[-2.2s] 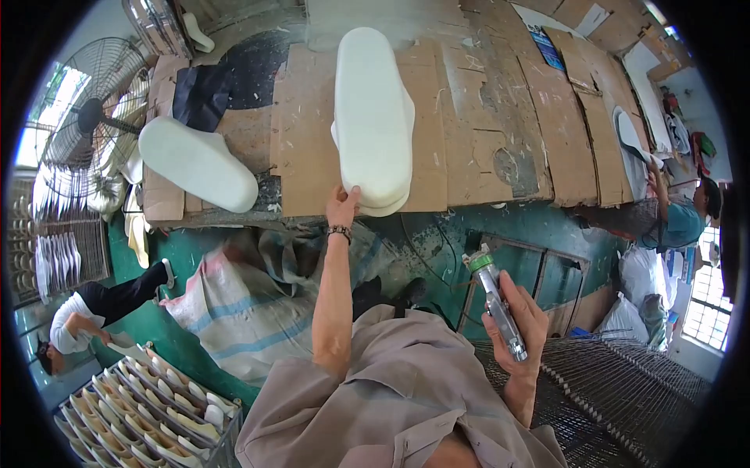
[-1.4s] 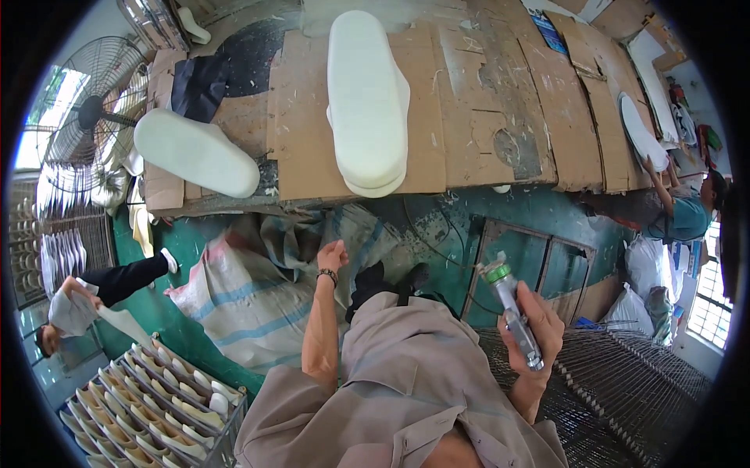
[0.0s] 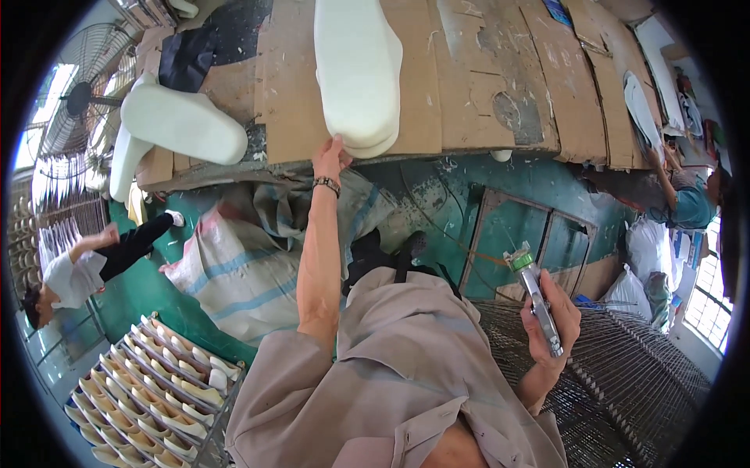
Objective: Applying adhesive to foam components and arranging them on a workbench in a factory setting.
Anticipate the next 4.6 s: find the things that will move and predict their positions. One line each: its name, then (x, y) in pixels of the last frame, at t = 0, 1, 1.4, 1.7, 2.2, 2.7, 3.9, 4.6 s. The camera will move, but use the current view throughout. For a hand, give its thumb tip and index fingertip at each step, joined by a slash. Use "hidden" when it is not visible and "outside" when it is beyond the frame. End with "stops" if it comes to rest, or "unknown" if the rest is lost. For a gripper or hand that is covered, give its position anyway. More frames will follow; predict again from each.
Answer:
metal spray gun with green collar: (534, 295) (509, 234) (495, 229) (484, 229) (460, 224) (454, 227) (490, 236) (507, 244)
white foam seat pad: (357, 64) (362, 49) (359, 44) (361, 44) (334, 19) (206, 54) (203, 66) (203, 66)
white foam seat pad: (373, 150) (373, 150) (373, 150) (373, 150) (373, 150) (373, 150) (359, 54) (369, 52)
left hand: (338, 135)/(339, 135) (338, 92)/(336, 100) (346, 72)/(348, 79) (346, 68)/(348, 75) (312, 52)/(316, 38) (210, 85)/(210, 78) (361, 128)/(360, 127) (360, 128)/(360, 128)
right hand: (525, 308)/(546, 270) (503, 255)/(517, 209) (487, 249)/(502, 203) (477, 248)/(489, 202) (459, 242)/(470, 196) (454, 245)/(461, 200) (478, 253)/(502, 208) (496, 268)/(516, 221)

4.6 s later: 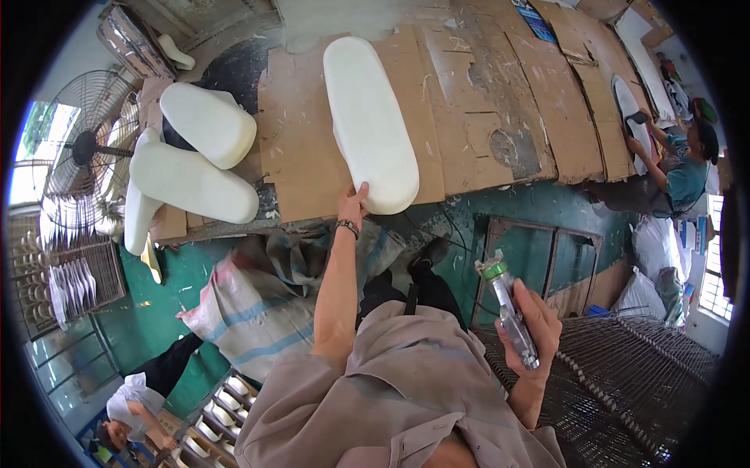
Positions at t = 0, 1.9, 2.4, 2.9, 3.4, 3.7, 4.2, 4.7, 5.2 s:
metal spray gun with green collar: (506, 304) (540, 304) (548, 314) (550, 327) (554, 334) (568, 309) (561, 313) (539, 280) (482, 264)
white foam seat pad: (370, 124) (392, 135) (393, 139) (398, 146) (397, 147) (395, 143) (385, 141) (291, 178) (142, 177)
left hand: (366, 182)/(365, 180) (365, 195)/(367, 190) (362, 194)/(365, 191) (361, 196)/(365, 194) (362, 196)/(365, 194) (362, 199)/(366, 197) (363, 194)/(365, 187) (328, 209)/(326, 186) (205, 206)/(205, 186)
right hand: (497, 325)/(514, 285) (541, 322)/(555, 285) (548, 328)/(561, 294) (549, 343)/(558, 311) (555, 347)/(563, 314) (560, 322)/(575, 289) (556, 330)/(566, 292) (530, 309)/(536, 272) (473, 289)/(468, 252)

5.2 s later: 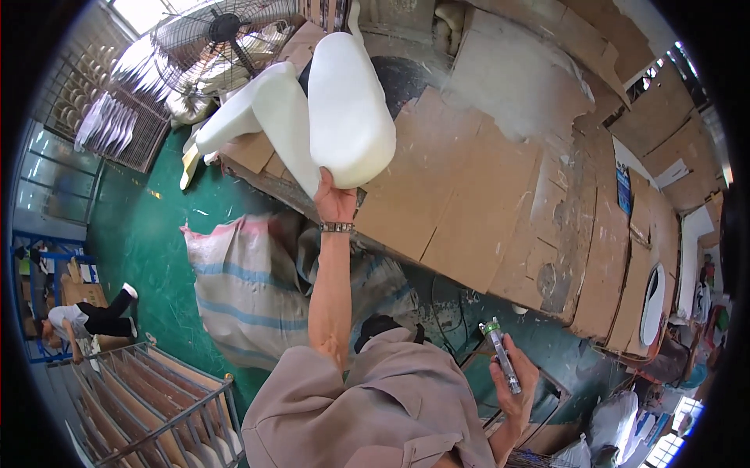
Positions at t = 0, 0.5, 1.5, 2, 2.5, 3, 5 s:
metal spray gun with green collar: (500, 353) (493, 339) (549, 194) (526, 211) stops
white foam seat pad: (348, 111) (338, 70) hidden hidden hidden hidden hidden
woven sack with blue stripes: (264, 287) (264, 287) (264, 287) (264, 287) (264, 287) (304, 316) (309, 337)
left hand: (320, 169)/(328, 154) (314, 110)/(322, 102) (331, 359)/(331, 359) (351, 347)/(346, 344) (376, 353)/(373, 350) (382, 343)/(368, 341) (297, 352)/(287, 362)
right hand: (495, 365)/(508, 337) (486, 349)/(501, 321) (531, 202)/(552, 191) (489, 225)/(495, 210) (403, 288)/(411, 280) (354, 318)/(356, 316) (271, 306)/(264, 307)

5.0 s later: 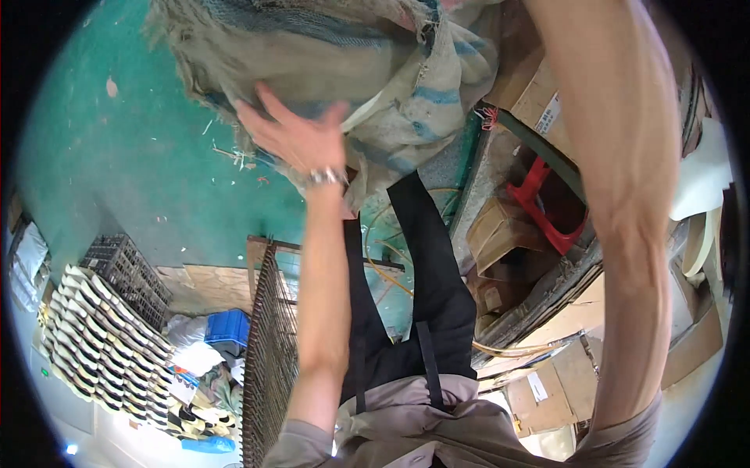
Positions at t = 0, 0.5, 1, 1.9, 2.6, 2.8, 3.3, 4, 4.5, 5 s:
woven sack with blue stripes: (340, 76) (326, 107) (341, 127) (340, 131) (310, 134) (363, 131) outside stops
stack of white foam pads: (366, 111) (366, 111) (366, 111) (376, 116) (367, 120) (362, 170) (392, 393) hidden hidden (630, 429)
left hand: (309, 98)/(263, 90) (338, 140)/(347, 129) (296, 168)/(292, 161) (318, 167)/(315, 160) (304, 195)/(301, 184) (330, 186)/(326, 172) (310, 290)/(335, 273) outside unknown

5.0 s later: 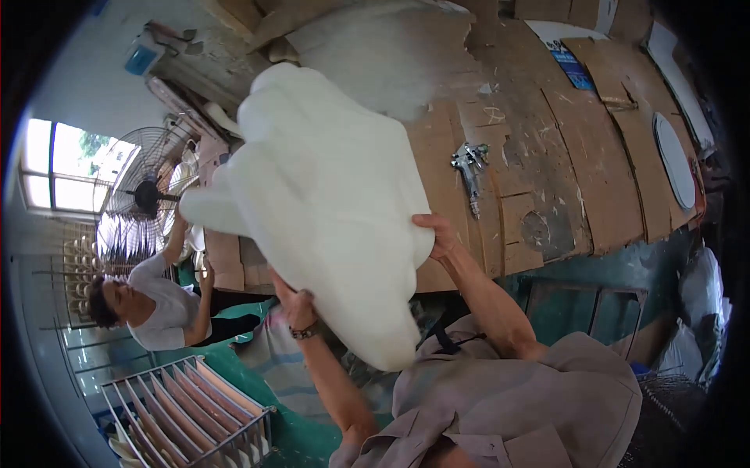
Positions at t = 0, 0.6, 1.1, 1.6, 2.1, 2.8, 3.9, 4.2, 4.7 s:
metal spray gun with green collar: (470, 171) (470, 171) (489, 175) (497, 360) (456, 443) (441, 466) outside outside outside
stack of white foam pads: (334, 211) (373, 205) (375, 212) (377, 221) (386, 216) (385, 222) (385, 228) stops
yellowish foam seat pad: hidden (383, 145) (180, 304) (273, 331) (298, 374) (303, 404) (348, 440) (360, 447) (357, 459)
left hand: (309, 277)/(283, 254) (381, 261)/(340, 233) (386, 255)/(339, 226) (384, 257)/(339, 229) (396, 306)/(392, 296) (393, 306)/(392, 299) (375, 308)/(386, 300) stops
right hand: (415, 220)/(395, 207) (457, 204)/(464, 190) (491, 201)/(501, 200) (487, 374)/(492, 363) (448, 450)/(468, 431) (434, 467)/(450, 457) outside outside outside/(495, 463)

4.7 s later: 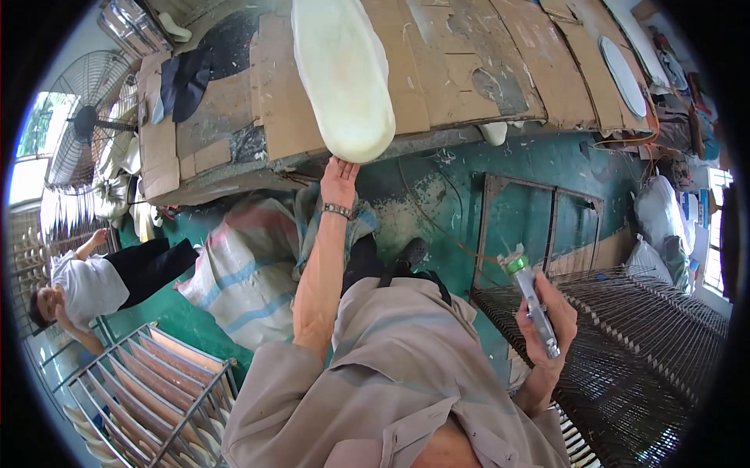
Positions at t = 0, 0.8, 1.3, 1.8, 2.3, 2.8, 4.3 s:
metal spray gun with green collar: (530, 298) (479, 241) (480, 228) (509, 273) (534, 299) (520, 313) (446, 185)
yellowish foam seat pad: (343, 78) (220, 85) (206, 131) (183, 294) stops
white foam seat pad: hidden (337, 73) (337, 73) (337, 73) (337, 73) (337, 73) (210, 126)
left hand: (329, 158)/(340, 151) (237, 143)/(235, 132) (229, 165)/(238, 160) (334, 257)/(333, 263) (336, 248)/(336, 245) (331, 169)/(330, 161) (236, 158)/(240, 151)
right hand: (515, 315)/(534, 275) (466, 262)/(488, 210) (463, 249)/(487, 200) (499, 287)/(517, 240) (525, 312)/(539, 276) (522, 329)/(528, 291) (439, 207)/(448, 154)

